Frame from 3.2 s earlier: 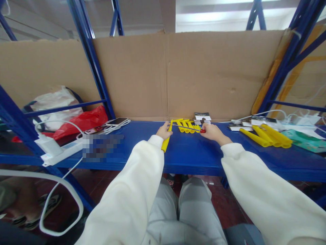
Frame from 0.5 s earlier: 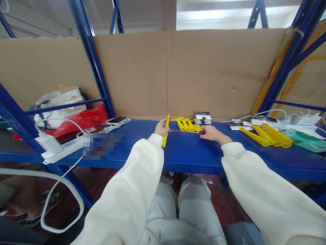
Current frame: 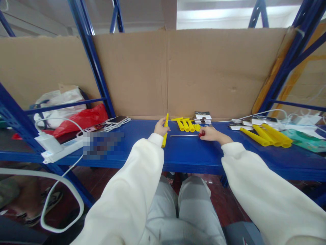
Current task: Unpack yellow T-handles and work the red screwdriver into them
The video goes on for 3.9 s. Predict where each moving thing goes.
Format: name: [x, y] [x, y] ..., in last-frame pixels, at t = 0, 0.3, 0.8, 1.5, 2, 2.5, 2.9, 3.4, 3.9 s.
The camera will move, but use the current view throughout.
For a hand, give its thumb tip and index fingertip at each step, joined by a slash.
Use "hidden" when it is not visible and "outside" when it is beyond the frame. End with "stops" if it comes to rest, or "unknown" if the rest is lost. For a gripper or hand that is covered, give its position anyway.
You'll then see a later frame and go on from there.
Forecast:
right hand: [201, 137]/[200, 136] [200, 137]/[199, 136] [189, 134]/[189, 133] [172, 134]/[170, 135] [174, 131]/[170, 132] [169, 133]/[168, 135] [172, 132]/[170, 134] [195, 123]/[193, 124] [209, 129]/[208, 131]

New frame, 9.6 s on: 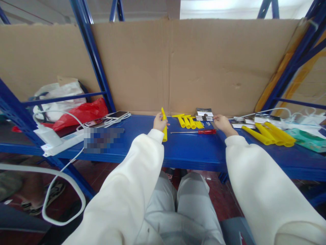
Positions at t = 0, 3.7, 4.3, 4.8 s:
yellow plastic T-handle: [165, 125] [176, 124] stops
left hand: [167, 121]/[164, 112] [177, 127]/[188, 121] [178, 128]/[190, 121] [178, 128]/[191, 122]
right hand: [214, 121]/[211, 119] [215, 123]/[218, 124] stops

